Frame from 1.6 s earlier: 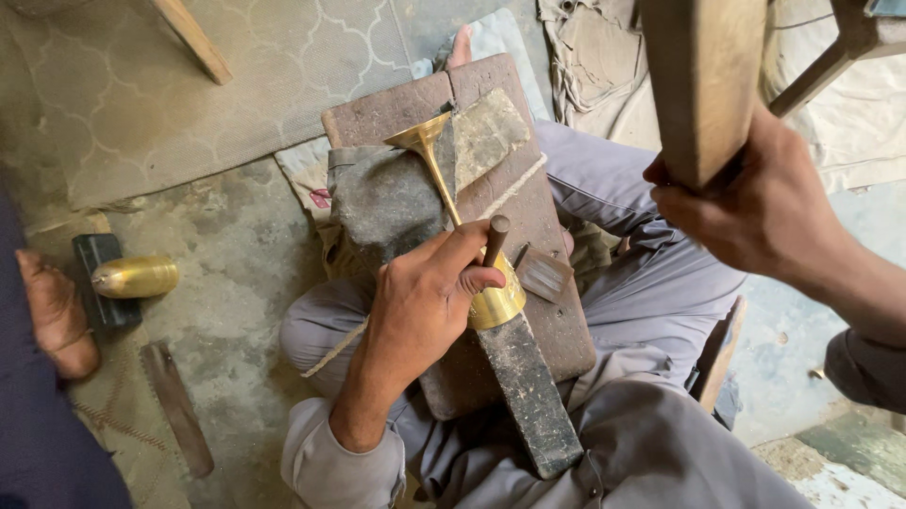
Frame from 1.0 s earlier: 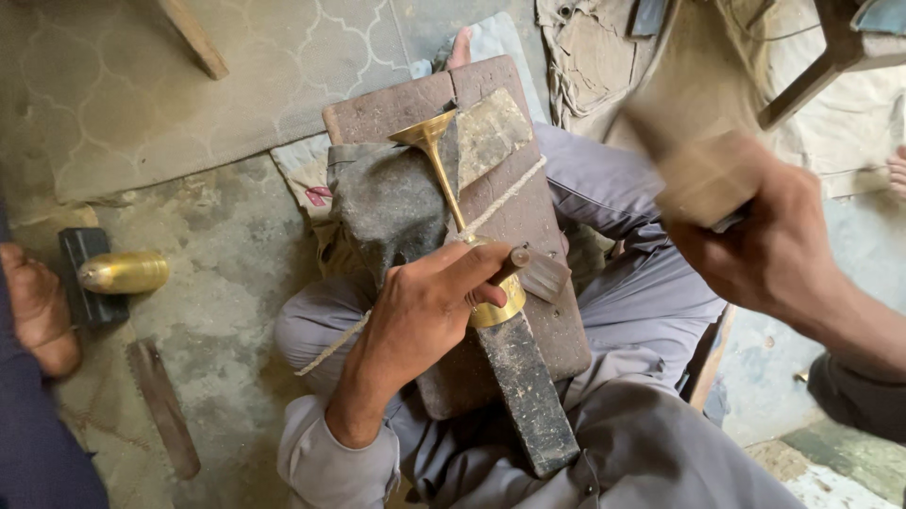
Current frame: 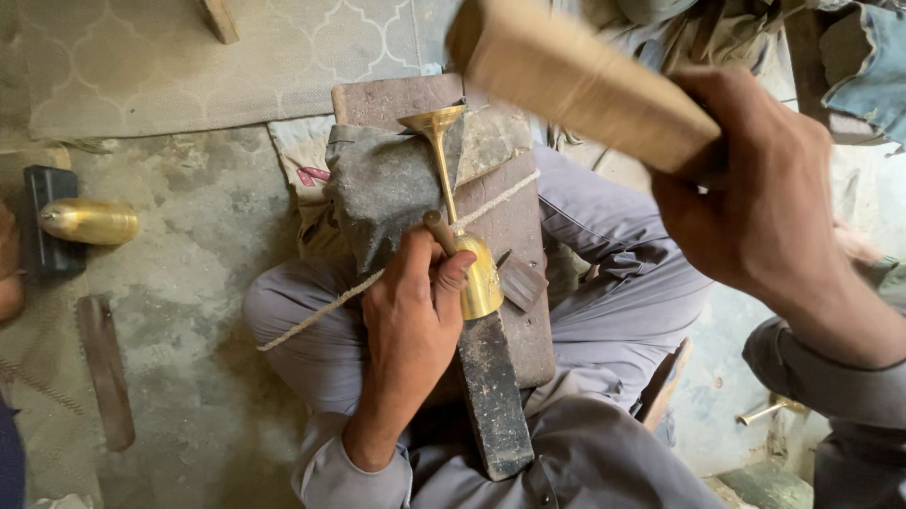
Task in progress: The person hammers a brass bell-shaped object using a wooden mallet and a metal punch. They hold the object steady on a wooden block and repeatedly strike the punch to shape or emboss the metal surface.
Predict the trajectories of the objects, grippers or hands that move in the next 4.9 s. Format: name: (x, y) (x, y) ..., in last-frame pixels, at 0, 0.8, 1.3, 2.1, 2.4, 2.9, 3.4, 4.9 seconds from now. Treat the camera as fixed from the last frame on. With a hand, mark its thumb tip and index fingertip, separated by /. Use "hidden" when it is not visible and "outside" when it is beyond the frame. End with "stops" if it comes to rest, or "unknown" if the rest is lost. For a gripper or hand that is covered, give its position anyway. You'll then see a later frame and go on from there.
wooden mallet stick: (616, 102) (602, 70) (618, 160) (608, 184) (636, 208) (709, 147) (572, 189) (628, 221)
metal punch: (446, 240) (444, 252) (451, 263) (453, 268) (389, 252) (467, 228) (483, 237) (484, 268)
left hand: (472, 255)/(448, 245) (474, 265)/(445, 265) (479, 270)/(450, 264) (484, 278)/(455, 262) (426, 254)/(404, 250) (487, 250)/(465, 219) (495, 266)/(479, 221) (472, 284)/(481, 261)
right hand: (673, 147)/(675, 100) (624, 121)/(635, 95) (651, 139)/(627, 113) (648, 171)/(641, 151) (693, 206)/(715, 177) (656, 227)/(670, 215) (626, 244)/(647, 214) (610, 290)/(641, 268)

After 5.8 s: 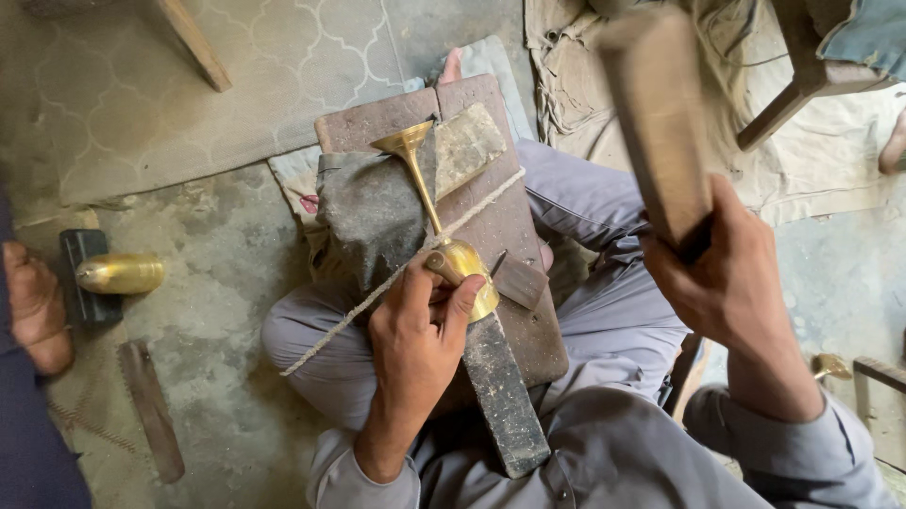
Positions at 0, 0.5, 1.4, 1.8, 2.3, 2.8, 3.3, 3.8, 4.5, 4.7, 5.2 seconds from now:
wooden mallet stick: (665, 148) (567, 181) (649, 256) (736, 224) (641, 221) (657, 202) (696, 156) (680, 140) (500, 192) (513, 171) (566, 165)
metal punch: (446, 271) (452, 264) (530, 253) (522, 254) (501, 259) (467, 269) (494, 267) (500, 265) (435, 288) stops
left hand: (478, 282)/(449, 273) (479, 281)/(452, 262) (522, 283)/(521, 247) (516, 289)/(522, 238) (506, 287)/(499, 247) (490, 287)/(470, 256) (499, 293)/(495, 253) (495, 285)/(499, 253) (465, 291)/(452, 297) (465, 289)/(453, 290) (462, 289)/(447, 286)
right hand: (647, 241)/(679, 205) (640, 200)/(630, 156) (637, 307)/(646, 275) (661, 299)/(682, 255) (693, 227)/(669, 207) (689, 218)/(692, 181) (706, 203)/(714, 148) (658, 198)/(663, 166) (577, 143)/(541, 114) (568, 122)/(536, 106) (574, 138)/(541, 137)

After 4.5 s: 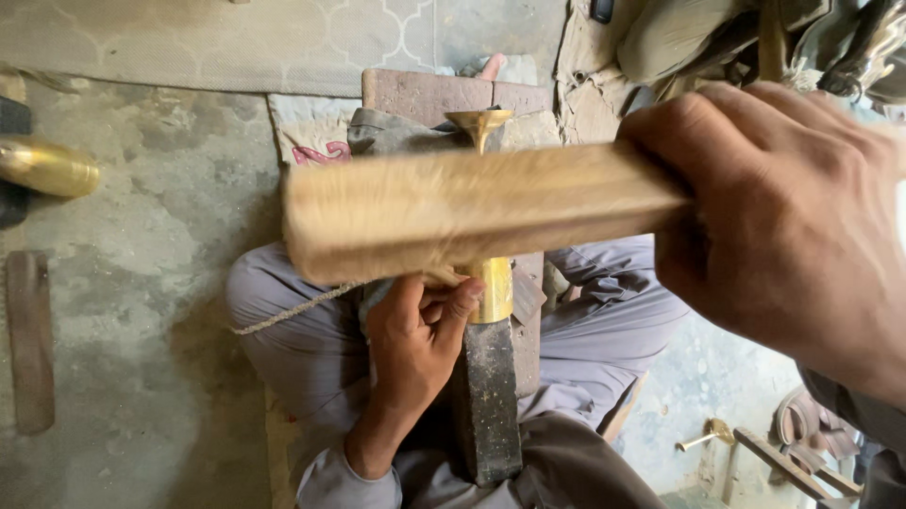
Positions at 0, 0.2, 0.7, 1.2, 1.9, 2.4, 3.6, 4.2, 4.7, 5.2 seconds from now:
wooden mallet stick: (566, 201) (587, 184) (627, 194) (637, 199) (712, 185) (738, 197) (634, 185) (639, 209) (672, 264) (727, 272)
metal punch: (444, 279) (450, 277) (446, 282) (471, 261) (503, 240) (529, 251) (456, 272) (494, 260) (553, 284) (555, 283)
left hand: (476, 289)/(457, 291) (482, 287)/(464, 285) (475, 287)/(456, 280) (499, 283)/(476, 271) (514, 272)/(502, 240) (530, 285)/(540, 233) (489, 276)/(462, 267) (513, 278)/(489, 261) (531, 312)/(549, 272) (535, 308)/(546, 274)
right hand: (658, 176)/(639, 138) (656, 154)/(637, 129) (643, 171)/(612, 161) (697, 203)/(667, 177) (705, 257)/(732, 223) (674, 265)/(698, 226) (650, 175)/(632, 152) (712, 223)/(712, 193) (652, 296)/(670, 280) (637, 305)/(651, 290)

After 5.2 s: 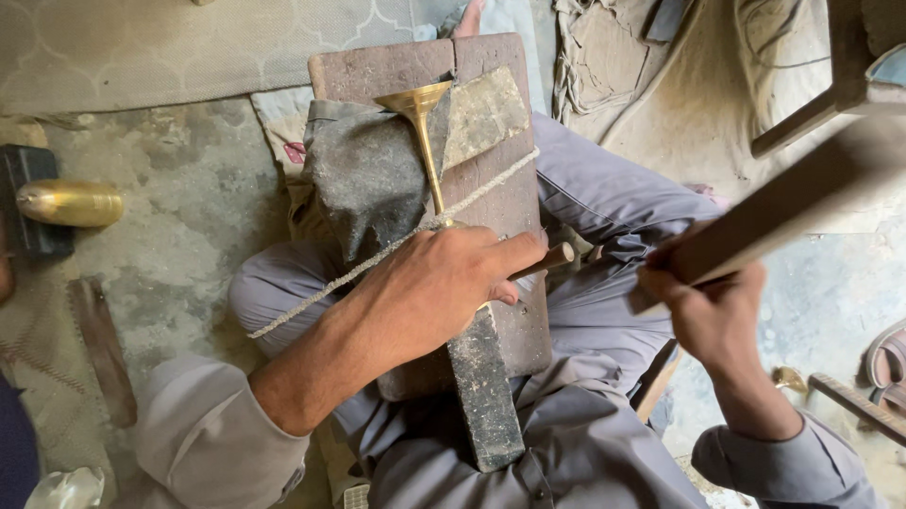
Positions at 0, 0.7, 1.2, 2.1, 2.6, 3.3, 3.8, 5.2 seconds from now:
wooden mallet stick: (764, 219) (771, 215) (766, 220) (707, 227) (765, 216) (743, 219) (724, 218) (573, 209)
metal punch: (539, 263) (537, 263) (537, 264) (529, 264) (527, 267) (522, 267) (513, 262) (472, 263)
left hand: (520, 292)/(528, 254) (510, 290)/(530, 252) (516, 296)/(522, 252) (496, 289)/(526, 254) (505, 293)/(524, 255) (497, 292)/(516, 252) (493, 294)/(511, 252) (486, 290)/(474, 249)
right hand: (658, 267)/(672, 249) (658, 270)/(673, 245) (665, 264)/(685, 238) (686, 247)/(693, 226) (681, 255)/(694, 231) (688, 247)/(705, 233) (679, 241)/(695, 219) (650, 218)/(643, 173)

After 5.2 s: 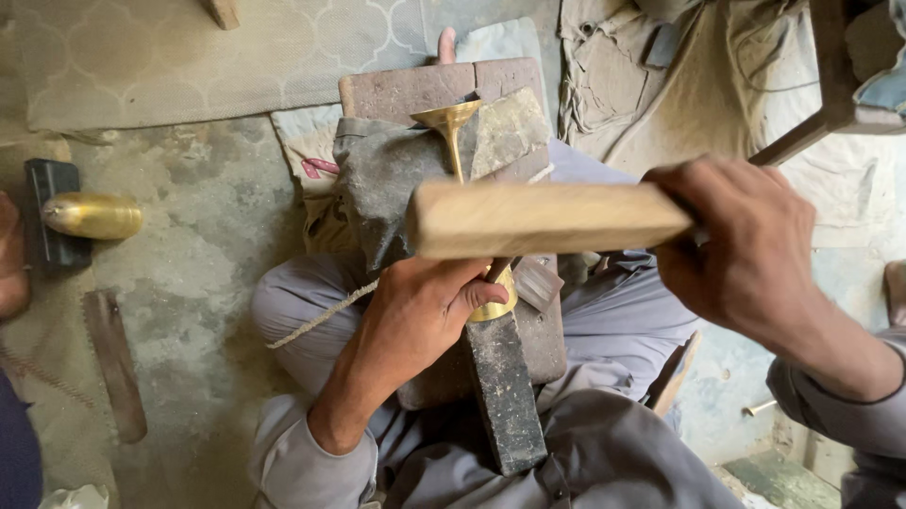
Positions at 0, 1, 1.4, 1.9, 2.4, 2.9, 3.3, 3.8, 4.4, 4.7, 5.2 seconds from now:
wooden mallet stick: (587, 219) (549, 169) (638, 108) (679, 115) (651, 91) (706, 87) (574, 179) (706, 78) (585, 184) (571, 177) (548, 97)
metal punch: (495, 270) (474, 263) (473, 261) (464, 265) (473, 255) (472, 255) (479, 255) (476, 252) (481, 268) (475, 263) (460, 269)
left hand: (509, 295)/(497, 256) (494, 290)/(479, 258) (491, 287)/(475, 256) (489, 287)/(474, 253) (498, 282)/(477, 253) (494, 276)/(474, 245) (503, 277)/(476, 253) (497, 277)/(476, 245) (503, 274)/(482, 251) (494, 277)/(473, 249) (489, 284)/(472, 277)
right hand: (662, 227)/(655, 184) (626, 203)/(640, 147) (627, 208)/(627, 167) (626, 196)/(649, 130) (642, 174)/(638, 152) (639, 169)/(670, 92) (634, 153)/(613, 130) (644, 165)/(665, 129) (655, 142)/(635, 127) (652, 151)/(631, 123) (622, 142)/(596, 108)

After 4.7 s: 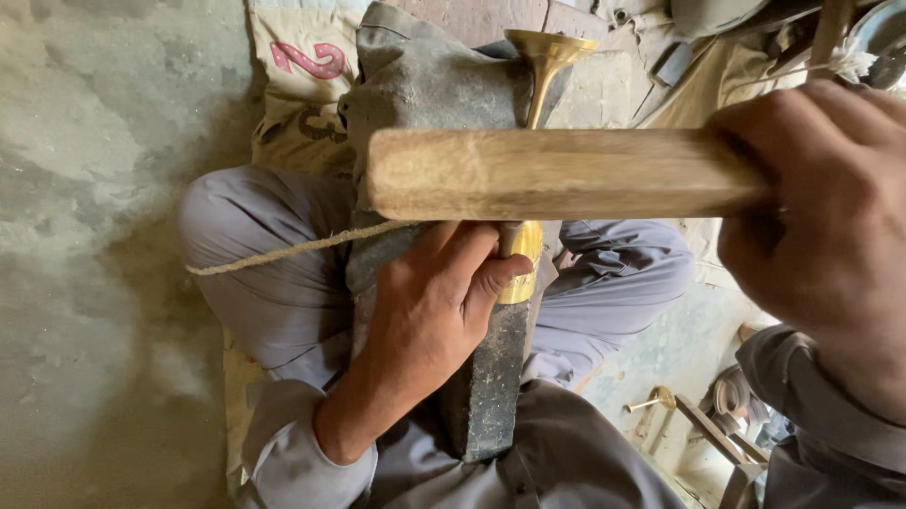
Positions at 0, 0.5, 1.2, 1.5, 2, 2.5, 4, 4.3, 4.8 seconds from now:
wooden mallet stick: (630, 174) (650, 78) (689, 67) (594, 182) (586, 175) (586, 186) (536, 108) (647, 203) (615, 273)
metal punch: (507, 240) (481, 241) (487, 245) (492, 255) (487, 252) (490, 261) (454, 234) (381, 240) (276, 239)
left hand: (527, 261)/(507, 223) (515, 267)/(488, 252) (515, 269)/(488, 248) (516, 274)/(493, 257) (512, 272)/(491, 257) (515, 271)/(492, 261) (486, 252)/(464, 252) (407, 251)/(393, 244) (313, 233)/(287, 209)
right hand: (726, 174)/(726, 139) (706, 155)/(705, 110) (695, 155)/(692, 131) (666, 139)/(653, 120) (675, 139)/(667, 112) (661, 130)/(669, 107) (706, 139)/(710, 116) (617, 273)/(653, 239) (580, 286)/(606, 269)

